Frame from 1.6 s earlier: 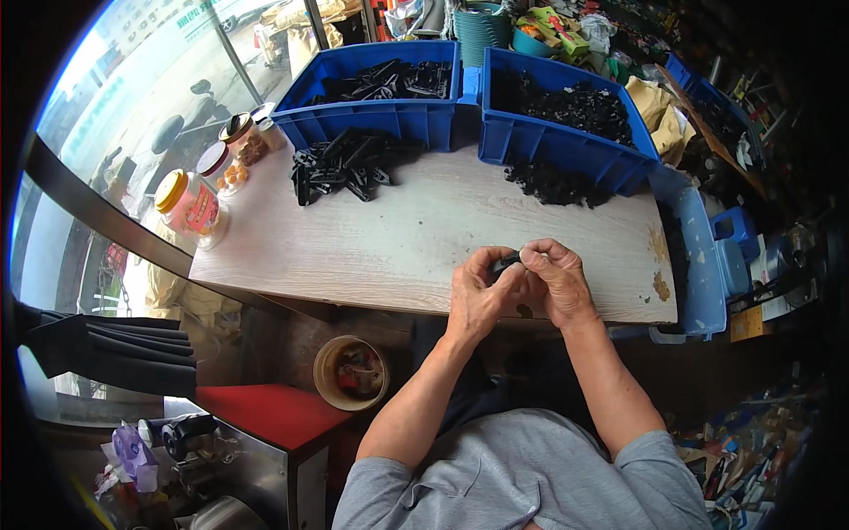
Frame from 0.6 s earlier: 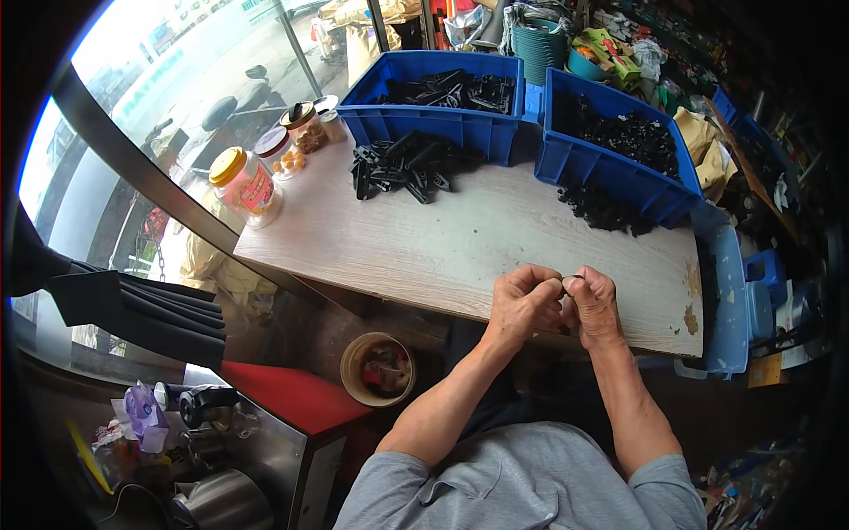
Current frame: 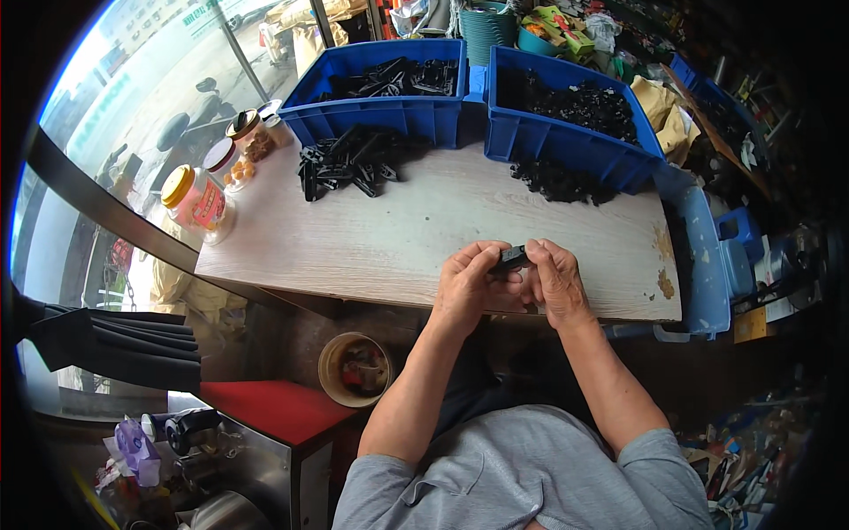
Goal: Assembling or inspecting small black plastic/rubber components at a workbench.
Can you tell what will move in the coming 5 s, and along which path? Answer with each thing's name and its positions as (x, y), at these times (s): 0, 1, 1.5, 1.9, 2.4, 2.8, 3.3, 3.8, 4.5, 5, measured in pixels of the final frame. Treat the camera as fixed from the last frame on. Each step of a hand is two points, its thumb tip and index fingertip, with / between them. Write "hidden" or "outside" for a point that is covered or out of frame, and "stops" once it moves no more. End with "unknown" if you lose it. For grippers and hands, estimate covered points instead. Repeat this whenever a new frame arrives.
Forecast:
black oblong plastic housing: (512, 257) (522, 265) (526, 262) (617, 225) hidden hidden hidden hidden hidden hidden
black oblong plastic housing: hidden hidden hidden hidden (347, 198) (452, 218) (465, 220) (464, 221) (464, 221) (499, 236)
small black clip: hidden hidden hidden hidden hidden hidden (583, 206) (551, 245) (534, 247) (536, 237)
left hand: (494, 249)/(507, 248) (323, 187)/(314, 176) (327, 200)/(325, 194) (346, 202)/(339, 194) (345, 208)/(344, 202) (436, 235)/(443, 219) (461, 227)/(451, 212) (544, 251)/(544, 237) (527, 239)/(525, 240) (496, 245)/(490, 232)
right hand: (531, 242)/(529, 266) (539, 246)/(544, 268) (545, 245)/(549, 265) (632, 221)/(623, 234) (606, 212)/(606, 216) (577, 201)/(581, 202) (590, 205)/(590, 212) (557, 241)/(555, 253) (543, 246)/(544, 243) (549, 237)/(548, 237)

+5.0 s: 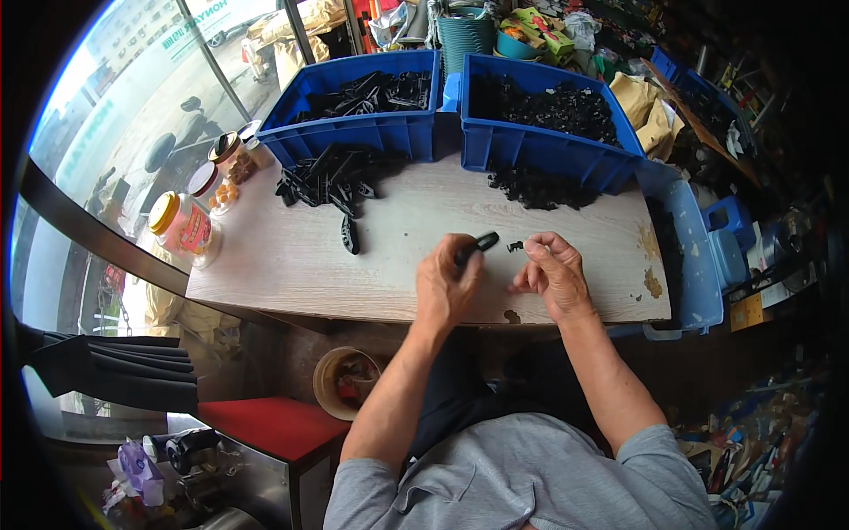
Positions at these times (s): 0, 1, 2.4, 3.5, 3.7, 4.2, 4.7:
black oblong plastic housing: (476, 248) (501, 261) hidden hidden hidden hidden hidden
black oblong plastic housing: (350, 235) (350, 235) (354, 224) (412, 247) (414, 248) (407, 251) (407, 251)
small black clip: hidden hidden hidden (550, 208) (555, 216) (522, 263) (506, 252)
left hand: (475, 256)/(468, 244) (498, 254)/(500, 257) (345, 222)/(336, 222) (402, 251)/(391, 241) (414, 260)/(403, 250) (514, 258)/(511, 253) (498, 248)/(499, 253)
right hand: (528, 246)/(527, 246) (516, 248)/(521, 261) (566, 211)/(568, 213) (552, 213)/(556, 215) (559, 218)/(562, 224) (526, 253)/(529, 267) (517, 253)/(516, 252)

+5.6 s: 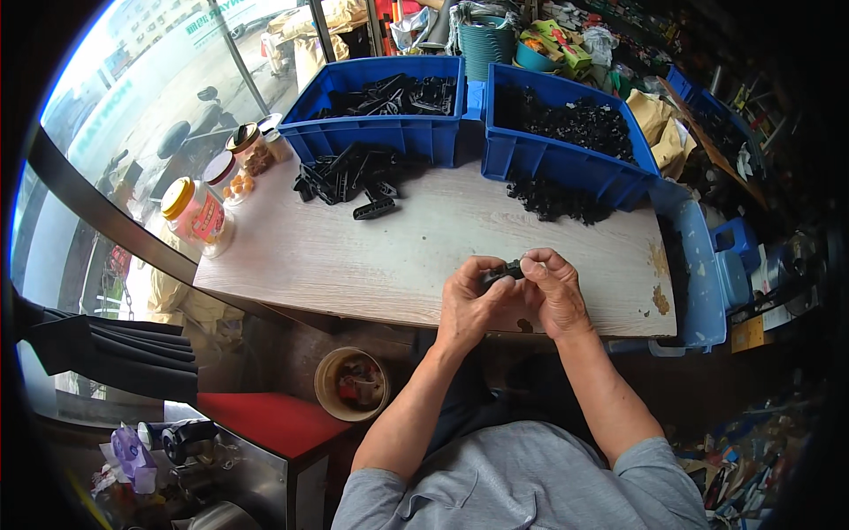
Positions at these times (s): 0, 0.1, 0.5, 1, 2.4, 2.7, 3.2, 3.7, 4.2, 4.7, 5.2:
black oblong plastic housing: (375, 209) (375, 209) (375, 209) (375, 209) (429, 234) (430, 238) (430, 237) (426, 240) (426, 240) (426, 240) (479, 264)
small black clip: hidden hidden hidden hidden hidden hidden hidden (527, 241) (508, 260) (508, 264) (515, 256)
left hand: (508, 279)/(502, 268) (515, 280)/(510, 269) (509, 269)/(509, 271) (498, 274)/(500, 276) (429, 243)/(421, 230) (432, 243)/(419, 226) (419, 233)/(410, 220) (505, 258)/(494, 251) (497, 257)/(500, 260) (453, 247)/(441, 234) (486, 270)/(481, 257)
right hand: (527, 265)/(527, 261) (526, 268)/(527, 262) (522, 265)/(520, 263) (512, 269)/(518, 286) (559, 215)/(563, 224) (552, 214)/(556, 219) (537, 228)/(544, 229) (533, 251)/(540, 250) (514, 272)/(516, 261) (519, 265)/(520, 262) (530, 258)/(528, 256)

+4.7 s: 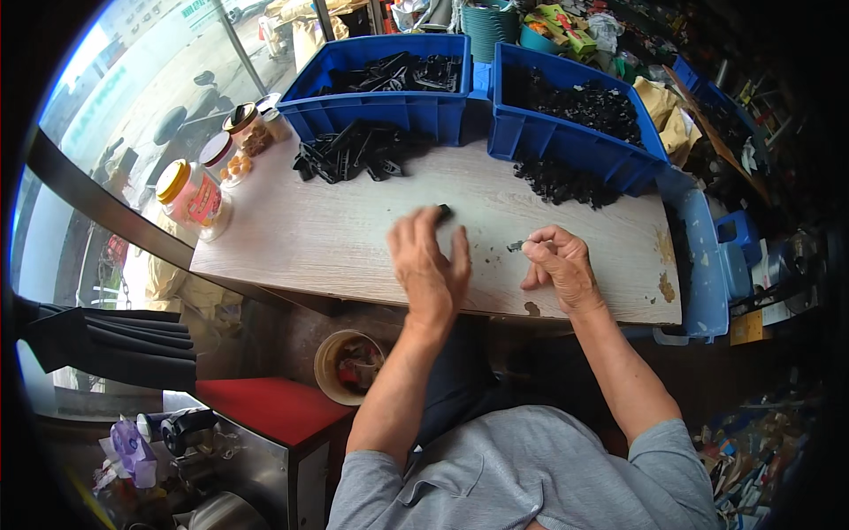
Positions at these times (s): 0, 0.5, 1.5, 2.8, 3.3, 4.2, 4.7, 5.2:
black oblong plastic housing: (439, 216) (486, 246) (510, 253) (513, 251) (581, 224) hidden hidden hidden
left hand: (458, 228)/(445, 214) (492, 253)/(487, 239) (506, 245)/(506, 251) (377, 157)/(371, 138) (433, 222)/(434, 200) (446, 222)/(438, 203) (441, 216)/(432, 199) (540, 244)/(533, 238)
right hand: (526, 248)/(527, 245) (537, 241)/(535, 238) (519, 247)/(521, 247) (529, 243)/(539, 263) (593, 223)/(590, 239) (590, 206)/(592, 208) (595, 210)/(596, 213) (569, 250)/(569, 253)

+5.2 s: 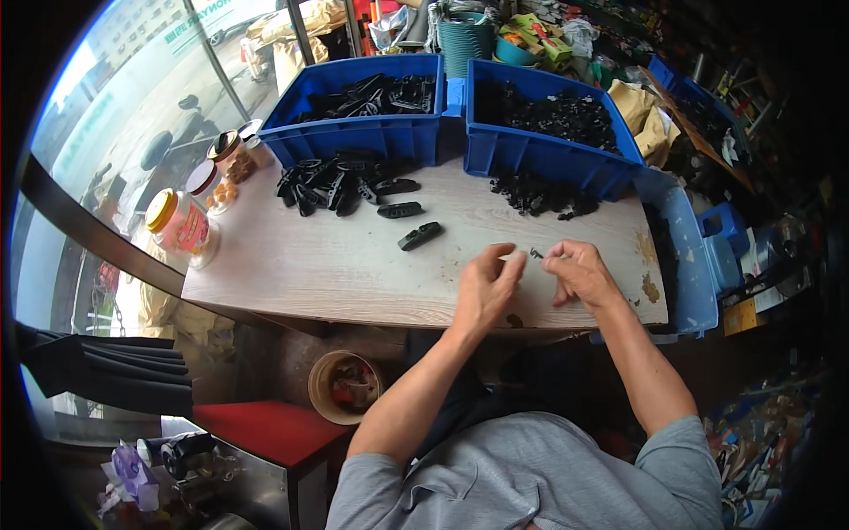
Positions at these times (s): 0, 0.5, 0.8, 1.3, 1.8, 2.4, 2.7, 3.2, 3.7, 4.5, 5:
black oblong plastic housing: (421, 236) (421, 236) (421, 236) (420, 236) (444, 255) (494, 273) (504, 273) (502, 277) (630, 223) hidden hidden
black oblong plastic housing: (399, 209) (399, 209) (399, 209) (399, 209) (399, 209) (399, 209) (399, 209) (399, 209) (404, 209) (432, 235) (432, 235)
small black clip: (536, 253) (514, 258) (513, 261) (511, 259) (510, 257) hidden hidden hidden hidden hidden hidden
left hand: (518, 255)/(513, 250) (506, 255)/(509, 260) (507, 257)/(509, 259) (441, 245)/(425, 234) (444, 266)/(437, 255) (510, 273)/(507, 266) (498, 264)/(500, 268) (496, 270)/(497, 271) (408, 220)/(406, 204) (483, 288)/(481, 274) (510, 269)/(507, 254)
right hand: (549, 259)/(549, 262) (519, 268)/(518, 258) (517, 264)/(518, 260) (524, 258)/(522, 258) (524, 256)/(521, 256) (514, 266)/(513, 258) (512, 264)/(511, 259) (506, 264)/(512, 283) (641, 224)/(629, 235) (568, 221)/(571, 219) (565, 228)/(570, 233)

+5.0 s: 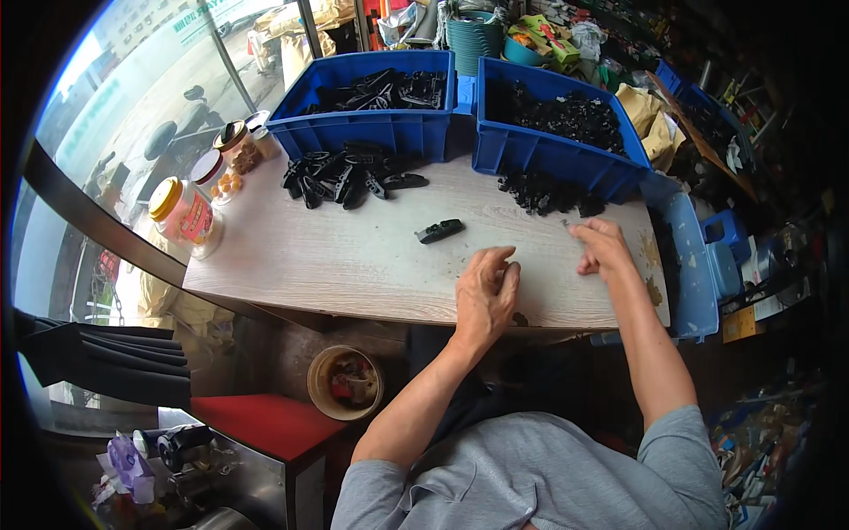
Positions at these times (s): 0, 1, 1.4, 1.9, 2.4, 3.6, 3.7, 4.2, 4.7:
black oblong plastic housing: (440, 231) (440, 231) (434, 233) (466, 246) (508, 266) hidden hidden hidden hidden
black oblong plastic housing: (406, 182) (406, 182) (406, 182) (406, 182) (406, 182) (411, 182) (409, 182) (453, 219) (459, 225)
small black clip: (566, 224) (520, 255) (521, 254) (521, 250) hidden hidden hidden hidden hidden
left hand: (515, 268)/(512, 253) (507, 248)/(501, 247) (457, 243)/(444, 232) (462, 260)/(454, 245) (516, 272)/(514, 259) (423, 193)/(416, 176) (417, 192)/(411, 177) (446, 231)/(447, 219) (455, 235)/(454, 226)
right hand: (570, 228)/(574, 234) (530, 253)/(531, 252) (534, 250)/(532, 252) (534, 249)/(531, 249) (527, 256)/(526, 255) (585, 240)/(584, 263) (598, 236)/(595, 258) (588, 212)/(588, 221) (541, 197)/(544, 203)

